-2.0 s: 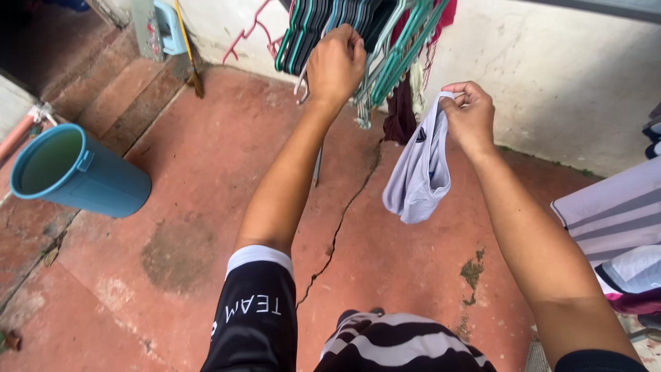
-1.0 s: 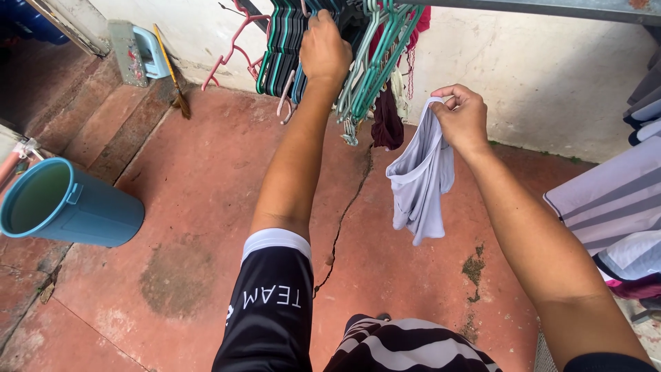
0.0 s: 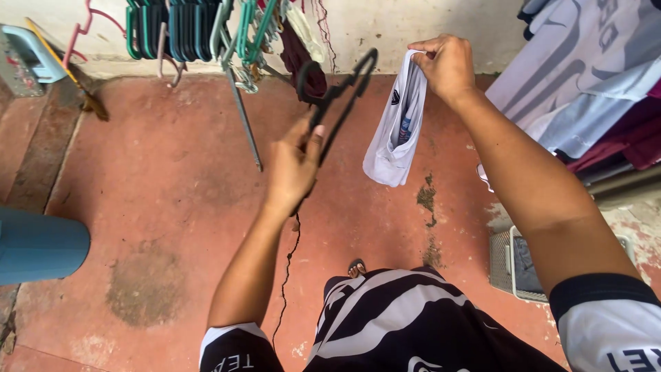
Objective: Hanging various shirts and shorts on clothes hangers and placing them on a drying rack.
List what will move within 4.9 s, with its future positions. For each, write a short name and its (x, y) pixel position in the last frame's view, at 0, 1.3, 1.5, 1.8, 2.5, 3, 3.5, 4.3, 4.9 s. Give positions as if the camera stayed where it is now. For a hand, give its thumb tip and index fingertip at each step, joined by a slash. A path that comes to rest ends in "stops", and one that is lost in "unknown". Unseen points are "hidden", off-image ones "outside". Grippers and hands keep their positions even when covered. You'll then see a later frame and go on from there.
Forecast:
white T-shirt: (397, 129) (398, 163) (402, 158) (416, 147) (422, 157) (397, 153) (379, 146) (375, 145) (403, 137)
black plastic hanger: (328, 105) (387, 129) (386, 119) (390, 105) (412, 110) (392, 104) (377, 90) (384, 88) (431, 63)
left hand: (321, 127)/(321, 114) (376, 135)/(378, 129) (316, 120)/(330, 119) (370, 156)/(372, 148) (342, 118)/(347, 118) (342, 105)/(338, 108) (360, 91)/(358, 84) (362, 92)/(364, 84) (320, 101)/(322, 98)
right hand: (414, 58)/(413, 45) (418, 117)/(414, 107) (420, 114)/(418, 104) (428, 104)/(424, 87) (460, 121)/(454, 104) (435, 115)/(430, 101) (439, 128)/(440, 91) (398, 89)/(400, 83) (455, 57)/(454, 57)

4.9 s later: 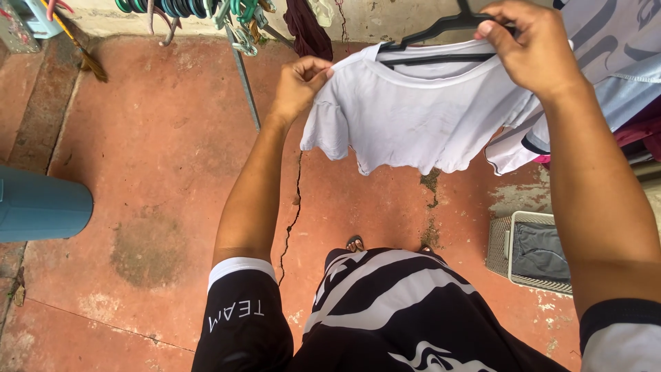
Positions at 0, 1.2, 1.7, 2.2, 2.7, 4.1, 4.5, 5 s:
white T-shirt: (418, 114) (399, 123) (382, 123) (379, 100) (378, 106) (416, 119) (465, 111) (503, 97)
black plastic hanger: (454, 31) (411, 59) (374, 62) (387, 50) (410, 36) (471, 40) outside outside
left hand: (331, 72)/(333, 69) (395, 57)/(394, 53) (355, 60)/(358, 51) (371, 25)/(368, 36) (387, 36)/(384, 39) (458, 49)/(463, 55) outside outside
right hand: (482, 24)/(481, 23) (488, 67)/(494, 59) (487, 77)/(488, 71) (479, 77)/(478, 60) (394, 105)/(388, 81) (488, 98)/(489, 77) (526, 69)/(530, 52) (547, 91)/(529, 88)

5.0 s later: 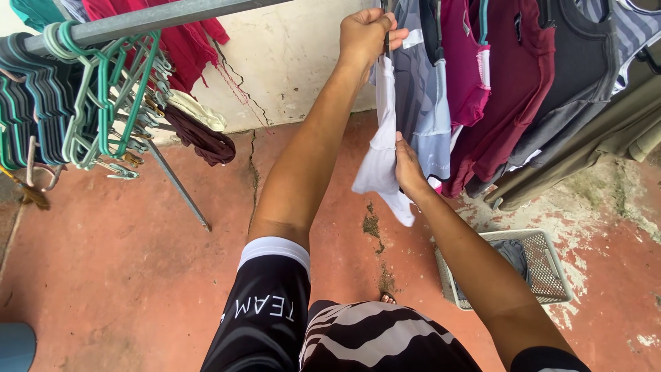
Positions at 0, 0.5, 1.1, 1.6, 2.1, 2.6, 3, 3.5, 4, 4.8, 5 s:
white T-shirt: (382, 145) (368, 140) (352, 151) stops
gray shorts: (501, 263) (501, 263) (501, 263) (501, 263) (501, 263) (437, 279) (445, 267) (452, 234) (358, 239) (274, 218) (278, 212)
left hand: (390, 15)/(390, 12) (377, 28)/(376, 24) (368, 179)/(366, 167) (414, 253)/(416, 243) (426, 273)/(427, 265) (417, 272)/(418, 265) (419, 269)/(419, 264) (439, 238)/(440, 226) (358, 200)/(367, 186) (201, 203)/(208, 203) (212, 202)/(217, 193)
right hand: (401, 135)/(395, 134) (393, 146)/(385, 142) (377, 205)/(383, 190) (421, 258)/(427, 249) (437, 275)/(436, 272) (424, 273)/(432, 275) (437, 265)/(441, 266) (464, 233)/(459, 225) (364, 224)/(372, 202) (334, 178)/(337, 177) (324, 171)/(325, 169)

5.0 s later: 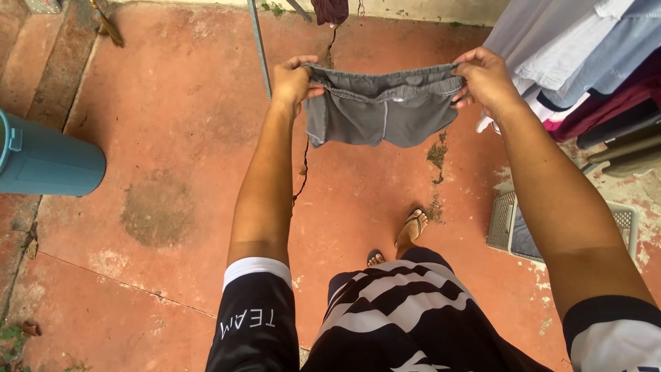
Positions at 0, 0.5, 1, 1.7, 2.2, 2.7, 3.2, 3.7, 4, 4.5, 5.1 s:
gray shorts: (380, 106) (398, 95) (389, 102) (366, 26) (360, 36) (390, 38) (438, 46) (439, 63) (422, 72) (442, 50) (456, 71)
black plastic hanger: hidden hidden hidden hidden hidden outside (363, 31) (420, 31) (425, 34) (420, 0) (455, 0)
left hand: (307, 70)/(315, 61) (311, 71)/(307, 57) (329, 99)/(328, 91) outside outside outside (332, 68)/(335, 55) (391, 52)/(393, 42) (392, 53)/(393, 45) (381, 92)/(380, 83) (401, 94)/(397, 94)
right hand: (459, 67)/(461, 64) (464, 34)/(475, 42) (394, 36)/(399, 31) outside outside outside outside (451, 9)/outside (453, 34)/(442, 16) outside (503, 8)/outside

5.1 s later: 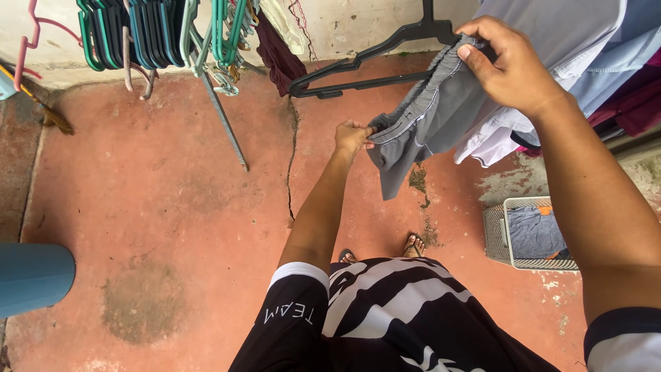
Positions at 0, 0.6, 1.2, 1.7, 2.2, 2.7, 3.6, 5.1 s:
gray shorts: (429, 116) (400, 111) (372, 126) (353, 131) (355, 120) (355, 131) (441, 121) (451, 75)
black plastic hanger: (413, 50) (408, 59) (372, 65) (363, 70) (356, 62) (371, 67) (482, 11) hidden
left hand: (371, 127)/(368, 127) (316, 79)/(315, 80) (327, 81)/(320, 80) (315, 86)/(315, 84) (312, 82)/(314, 81) (328, 90)/(327, 85) outside/(485, 6) (465, 15)/(458, 14)
right hand: (460, 53)/(461, 39) (456, 68)/(453, 54) (411, 71)/(407, 58) (427, 83)/(420, 58) (418, 67)/(399, 43) (420, 74)/(391, 52) (483, 66)/(495, 43) (469, 111)/(456, 100)

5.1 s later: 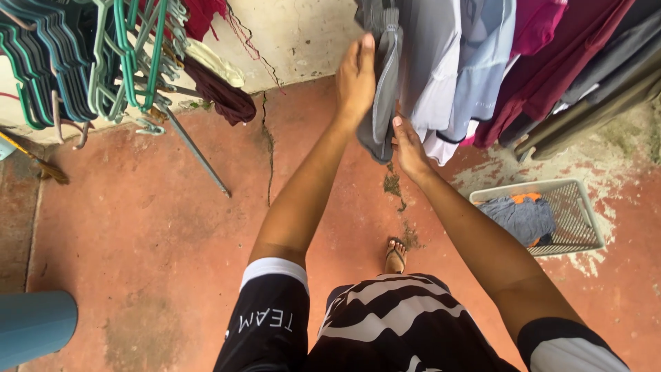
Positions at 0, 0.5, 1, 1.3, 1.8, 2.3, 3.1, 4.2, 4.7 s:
blue-gray heathered garment: (518, 220) (518, 220) (518, 220) (518, 220) (518, 220) (467, 237) (526, 176) (303, 171) (297, 151)
left hand: (369, 39)/(369, 37) (378, 129)/(370, 118) (448, 184)/(446, 171) (479, 218)/(479, 210) (458, 226)/(458, 221) (450, 228)/(449, 224) (487, 195)/(485, 188) (302, 103)/(305, 113) (273, 114)/(272, 91)
right hand: (398, 118)/(392, 109) (395, 141)/(400, 133) (451, 192)/(455, 184) (480, 225)/(479, 220) (460, 237)/(459, 236) (447, 239)/(451, 239) (548, 161)/(552, 165) (341, 112)/(338, 112) (290, 106)/(291, 108)

